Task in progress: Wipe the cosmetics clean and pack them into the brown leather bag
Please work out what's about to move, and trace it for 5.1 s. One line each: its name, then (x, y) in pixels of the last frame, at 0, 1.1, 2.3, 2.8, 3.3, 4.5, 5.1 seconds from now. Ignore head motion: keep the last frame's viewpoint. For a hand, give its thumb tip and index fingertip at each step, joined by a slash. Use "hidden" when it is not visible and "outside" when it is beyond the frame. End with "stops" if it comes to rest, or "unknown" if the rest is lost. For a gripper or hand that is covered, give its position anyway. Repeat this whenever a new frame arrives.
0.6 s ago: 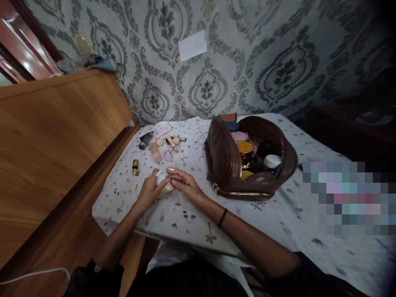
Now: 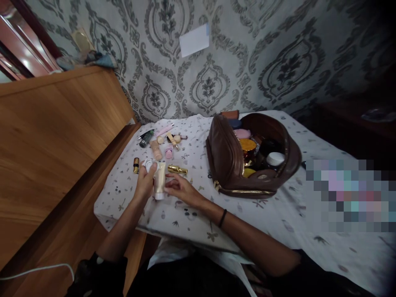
cream cosmetic tube with white cap: (160, 181) (169, 186) (162, 187) (159, 186) (162, 182) (158, 187) (160, 187)
white wipe: (150, 166) (169, 183) (155, 180) (144, 180) (145, 177) (145, 188) (148, 187)
left hand: (156, 162)/(153, 163) (167, 186)/(169, 179) (155, 180)/(158, 175) (148, 176)/(148, 176) (147, 176)/(148, 172) (147, 190)/(148, 184) (151, 191)/(152, 182)
right hand: (163, 191)/(164, 177) (171, 192)/(169, 188) (172, 193)/(168, 187) (171, 193)/(167, 186) (173, 187)/(170, 178) (170, 194)/(168, 185) (170, 194)/(168, 186)

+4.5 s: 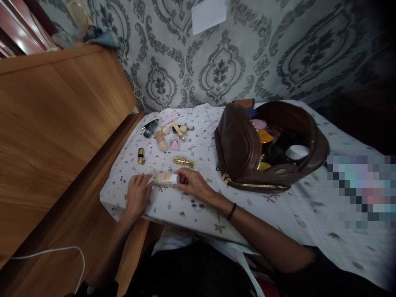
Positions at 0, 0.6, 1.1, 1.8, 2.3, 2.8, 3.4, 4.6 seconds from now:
cream cosmetic tube with white cap: (165, 178) (167, 179) (168, 180) (163, 181) (168, 179) (166, 184) (178, 178) (200, 180)
white wipe: (151, 179) (154, 178) (157, 178) (147, 175) (154, 175) (155, 185) (166, 191) (188, 181)
left hand: (153, 182)/(154, 176) (157, 182)/(158, 174) (159, 180)/(161, 170) (151, 175)/(151, 171) (159, 176)/(160, 172) (167, 176)/(164, 184) (173, 184)/(173, 180) (198, 153)/(192, 164)
right hand: (177, 186)/(174, 177) (176, 186)/(175, 177) (175, 186)/(173, 172) (175, 187)/(172, 170) (178, 183)/(174, 176) (180, 180)/(172, 179) (188, 168)/(178, 158) (204, 191)/(199, 175)

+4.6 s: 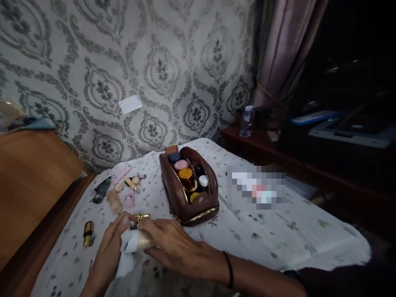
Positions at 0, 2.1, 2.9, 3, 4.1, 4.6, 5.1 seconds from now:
cream cosmetic tube with white cap: (141, 240) (175, 151) (169, 159) (170, 155) (185, 158) (177, 161) (171, 164)
white wipe: (127, 250) (147, 229) stops
left hand: (131, 214)/(134, 224) (150, 213)/(149, 216) (150, 213)/(150, 216) (150, 213)/(149, 216) (151, 213)/(150, 216) (151, 214)/(150, 216) (149, 216)/(150, 217)
right hand: (148, 252)/(139, 235) (175, 149)/(177, 147) (170, 157)/(170, 151) (170, 149)/(172, 145) (180, 158)/(177, 158) unknown

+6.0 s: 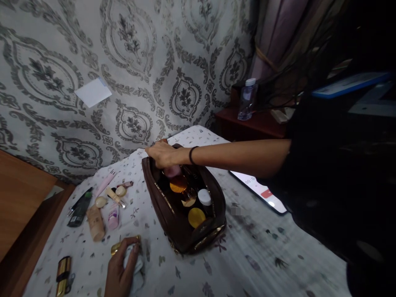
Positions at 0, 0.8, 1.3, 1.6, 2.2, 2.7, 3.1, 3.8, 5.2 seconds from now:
white wipe: (136, 266) (136, 258) (136, 258) (136, 261) (134, 263) (132, 264) (135, 260) (135, 260) (130, 260)

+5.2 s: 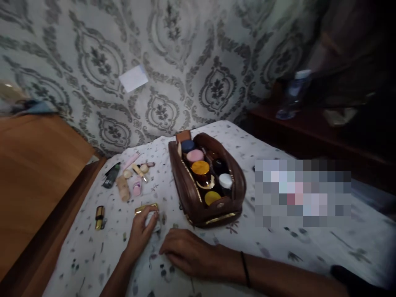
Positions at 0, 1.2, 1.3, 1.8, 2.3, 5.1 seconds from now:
left hand: (156, 213)/(159, 213) (119, 173)/(122, 169) (123, 170)/(125, 166) (143, 165)/(145, 163) (156, 170)/(155, 164) (112, 179)/(108, 182)
right hand: (168, 256)/(159, 257) (145, 226)/(142, 224) (145, 226)/(142, 224) (146, 226)/(142, 226) (149, 225)/(143, 227) (146, 227)/(140, 229)

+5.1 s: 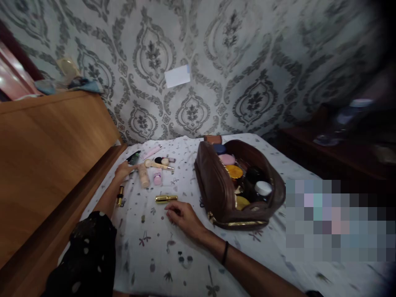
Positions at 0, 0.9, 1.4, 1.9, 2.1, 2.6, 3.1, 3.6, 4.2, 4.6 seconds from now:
white wipe: hidden (143, 214) (166, 218) (147, 218) (141, 219) (127, 213) (140, 214) (154, 215) (148, 217) (142, 224)
dark green bottle: (133, 160) (166, 216) (181, 215) (167, 213) (163, 212) (160, 211) (163, 209) (171, 213) (167, 214) (168, 215)
left hand: (136, 163)/(131, 165) (150, 220)/(151, 208) (173, 223)/(172, 197) (156, 219)/(151, 204) (150, 218)/(146, 206) (140, 208)/(137, 204) unknown
right hand: (169, 213)/(164, 213) (168, 207)/(168, 204) (169, 210)/(170, 203) (168, 211)/(169, 202) (168, 213)/(168, 205) (168, 207)/(171, 208) (172, 203)/(172, 203) (168, 211)/(169, 203) (164, 208)/(170, 206) (167, 215)/(166, 204)

